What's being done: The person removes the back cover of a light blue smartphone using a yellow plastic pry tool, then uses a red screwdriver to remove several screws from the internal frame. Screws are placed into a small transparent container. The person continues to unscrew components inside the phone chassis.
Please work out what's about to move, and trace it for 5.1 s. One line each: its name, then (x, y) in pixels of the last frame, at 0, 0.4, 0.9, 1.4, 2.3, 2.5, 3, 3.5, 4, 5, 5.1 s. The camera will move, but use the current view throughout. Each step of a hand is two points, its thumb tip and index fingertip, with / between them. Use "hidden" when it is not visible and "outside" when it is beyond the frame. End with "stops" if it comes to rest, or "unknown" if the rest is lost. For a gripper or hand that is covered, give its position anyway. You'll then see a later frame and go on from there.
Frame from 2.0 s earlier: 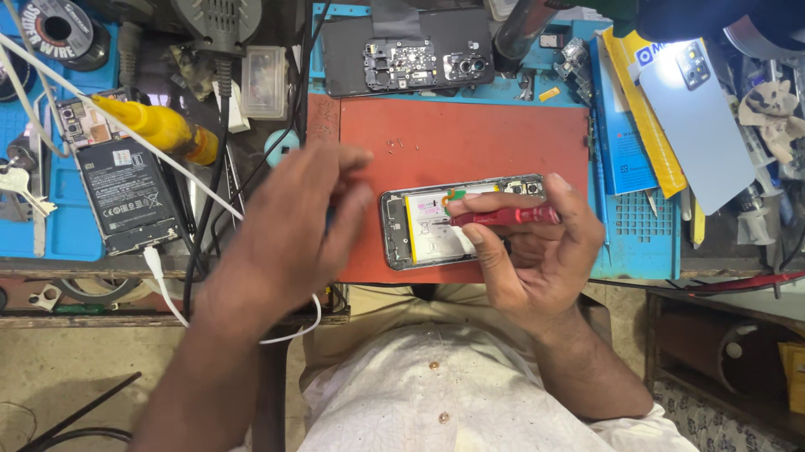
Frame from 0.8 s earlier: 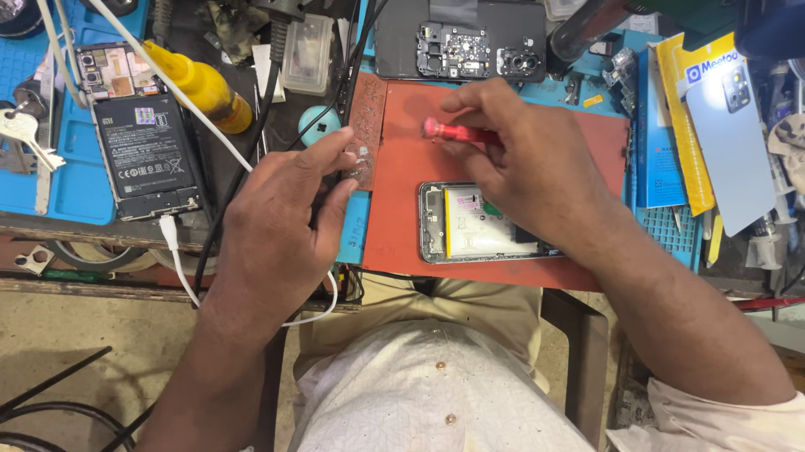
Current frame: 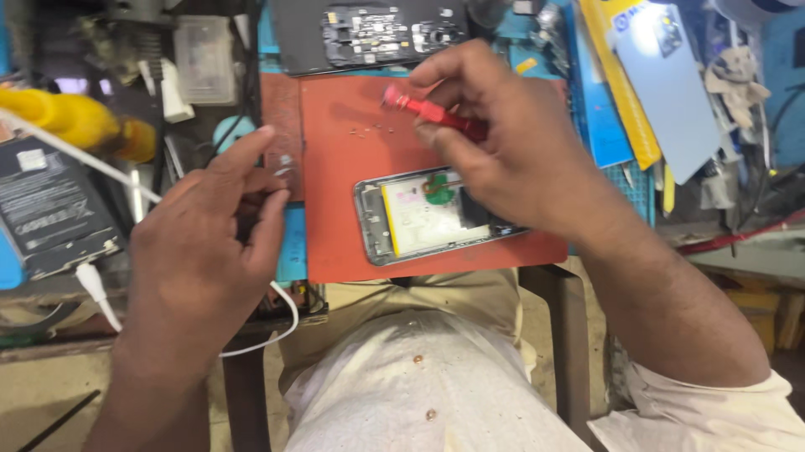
red precision screwdriver: (448, 119) (529, 109) (556, 90) stops
left hand: (281, 198)/(266, 131) (269, 202)/(252, 155) (266, 205)/(242, 149) (280, 210)/(251, 133) (287, 201)/(299, 141) (317, 190)/(315, 123) (355, 159)/(332, 86) (470, 129)/(491, 68) (468, 115)/(492, 23) (426, 96)/outside (385, 78)/outside
right hand: (431, 130)/(424, 77) (533, 117)/(551, 85) (589, 210)/(612, 193) (661, 188)/(687, 168) (392, 139)/(373, 104) (375, 134)/(350, 94) (434, 114)/(421, 91) (467, 97)/(441, 105) (470, 98)/(440, 91) (470, 110)/(441, 100) (473, 109)/(449, 98)

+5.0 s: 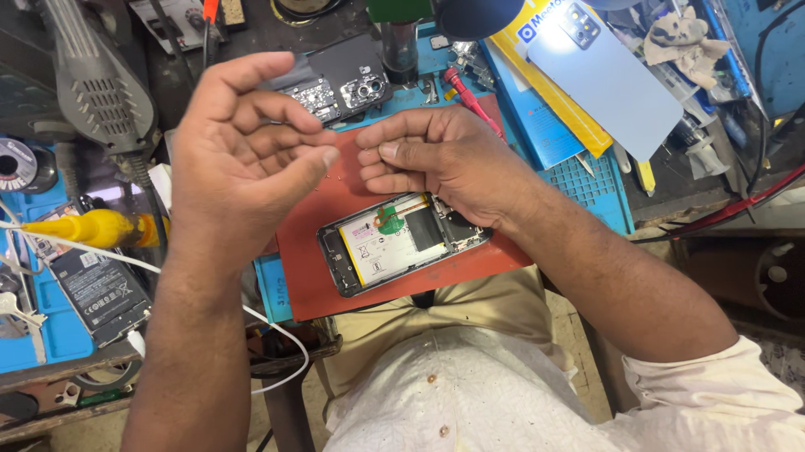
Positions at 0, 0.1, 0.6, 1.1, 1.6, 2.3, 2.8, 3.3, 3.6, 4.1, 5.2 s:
small transparent plastic box: (190, 154) (190, 154) (190, 154) (205, 136) (209, 150) (327, 149) (431, 136) (433, 128) (443, 135) (430, 140) (434, 134)
left hand: (323, 149)/(282, 63) (286, 144)/(249, 78) (159, 206)/(152, 186) (224, 194)/(212, 151) (214, 186)/(215, 161) (322, 212)/(332, 186) (430, 191)/(441, 153) (441, 166)/(438, 160) (457, 186)/(452, 154) (422, 186)/(416, 145) (416, 179)/(411, 165)
right hand: (385, 145)/(362, 142) (387, 143)/(369, 138) (397, 141)/(390, 130) (419, 159)/(414, 135) (455, 167)/(453, 147) (507, 180)/(511, 164) (500, 148)/(503, 129) (502, 146)/(503, 126) (505, 150)/(505, 133) (490, 146)/(493, 116) (484, 147)/(498, 105)

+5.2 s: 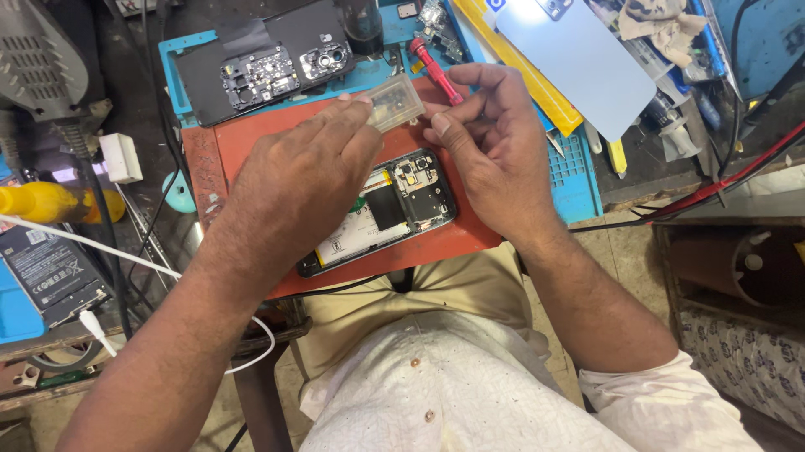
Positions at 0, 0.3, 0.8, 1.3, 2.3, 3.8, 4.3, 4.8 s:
small transparent plastic box: (387, 105) (385, 105) (386, 107) (372, 111) (364, 286) (381, 306) (384, 307) (373, 303)
left hand: (365, 152)/(360, 136) (366, 144)/(356, 115) (373, 143)/(361, 101) (363, 141)/(341, 99) (372, 322)/(330, 257) (393, 344)/(363, 276) (399, 341)/(368, 272) (388, 340)/(353, 274)
right hand: (439, 120)/(454, 75) (437, 121)/(449, 77) (438, 132)/(443, 98) (451, 143)/(437, 107) (412, 330)/(403, 280) (447, 189)/(459, 185) (424, 296)/(443, 282) (439, 136)/(441, 121)

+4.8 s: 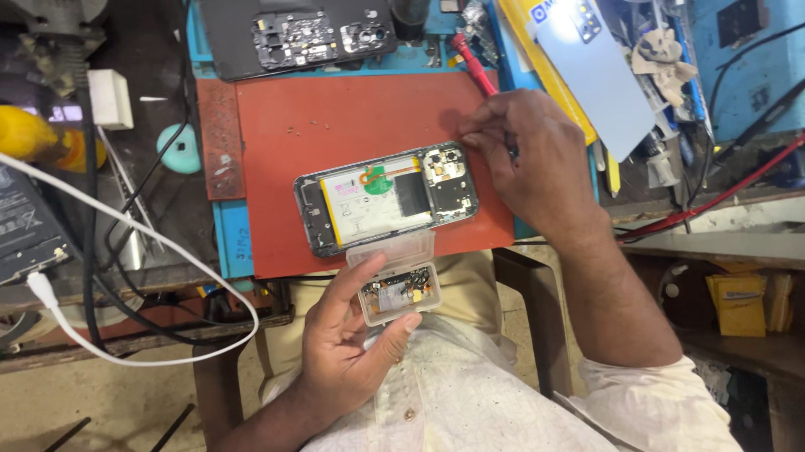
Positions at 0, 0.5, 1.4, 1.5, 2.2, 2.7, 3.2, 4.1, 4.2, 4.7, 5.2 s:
red precision screwdriver: (481, 78) (481, 78) (481, 78) (481, 78) (481, 78) (481, 78) (481, 78) (481, 78) (481, 78) (474, 85) (399, 189)
small transparent plastic box: (399, 288) (394, 273) (398, 277) (399, 278) (412, 323) (403, 337) (251, 230) (141, 63) stops
left hand: (408, 326)/(383, 257) (404, 312)/(381, 243) (406, 317)/(385, 258) (407, 319)/(381, 273) (412, 376)/(391, 330) (394, 390)/(372, 362) (241, 281)/(219, 268) (174, 133)/(188, 123) (219, 162)/(221, 160) (333, 263)/(263, 133) (340, 255)/(259, 116)
right hand: (477, 133)/(486, 118) (463, 236)/(480, 233) (448, 308)/(456, 290) (445, 316)/(461, 272) (433, 363)/(433, 309) (421, 361)/(430, 325) (440, 329)/(464, 270) (513, 227)/(519, 219) (519, 173)/(524, 163) (480, 102)/(491, 87) (390, 209)/(435, 137)

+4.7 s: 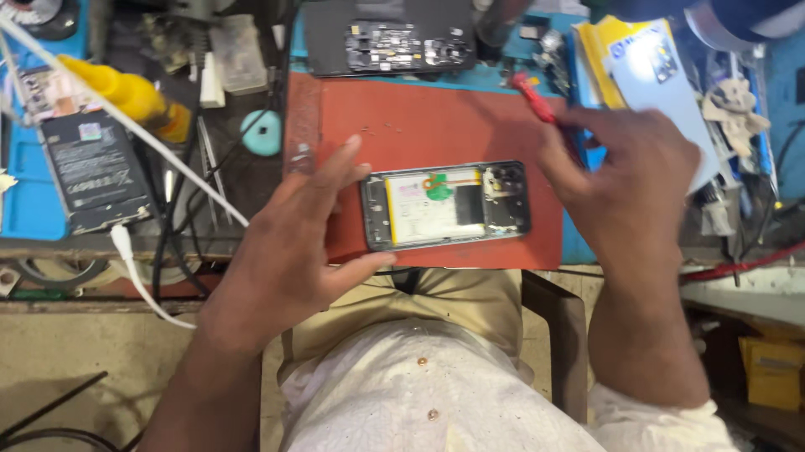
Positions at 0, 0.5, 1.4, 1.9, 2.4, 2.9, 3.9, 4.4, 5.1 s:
red precision screwdriver: (547, 114) (467, 206) (412, 245) (422, 223) (410, 233) (419, 227) (488, 224) (489, 221) (497, 215)
left hand: (385, 265)/(348, 134) (392, 258)/(347, 118) (384, 255)/(342, 121) (383, 255)/(333, 119) (388, 253)/(336, 120) (387, 254)/(337, 118) (371, 265)/(377, 249) (386, 247)/(374, 240) (369, 124)/(355, 122)
right hand: (551, 131)/(564, 118) (449, 221)/(515, 160) (397, 256)/(413, 224) (403, 250)/(413, 203) (412, 244)/(417, 191) (414, 246)/(438, 192) (456, 236)/(539, 185) (453, 235)/(534, 177) (463, 229)/(543, 172)

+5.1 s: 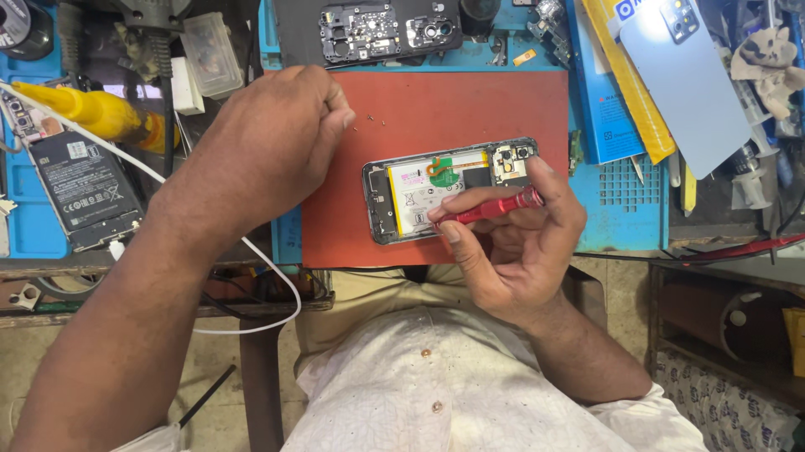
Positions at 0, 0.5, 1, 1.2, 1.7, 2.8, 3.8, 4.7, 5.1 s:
red precision screwdriver: (487, 210) (488, 210) (487, 210) (489, 211) (629, 248) (590, 275) (524, 259) (495, 266) (493, 268)
opened smartphone with white battery: (452, 190) (452, 190) (452, 190) (452, 190) (452, 190) (471, 245) (435, 287) (441, 286) (442, 286)
left hand: (344, 120)/(331, 119) (329, 104)/(330, 106) (365, 233)/(357, 217) (375, 241)/(367, 229) (335, 118)/(319, 111) (463, 304)/(443, 182) (430, 276)/(437, 232) (435, 272)/(444, 237) (436, 271)/(445, 233)
right hand: (452, 226)/(530, 164) (453, 227)/(530, 167) (452, 226)/(532, 161) (452, 228)/(532, 161) (585, 251)/(707, 196) (541, 260)/(550, 219) (506, 265)/(554, 228) (474, 281)/(524, 245) (472, 285)/(542, 249)

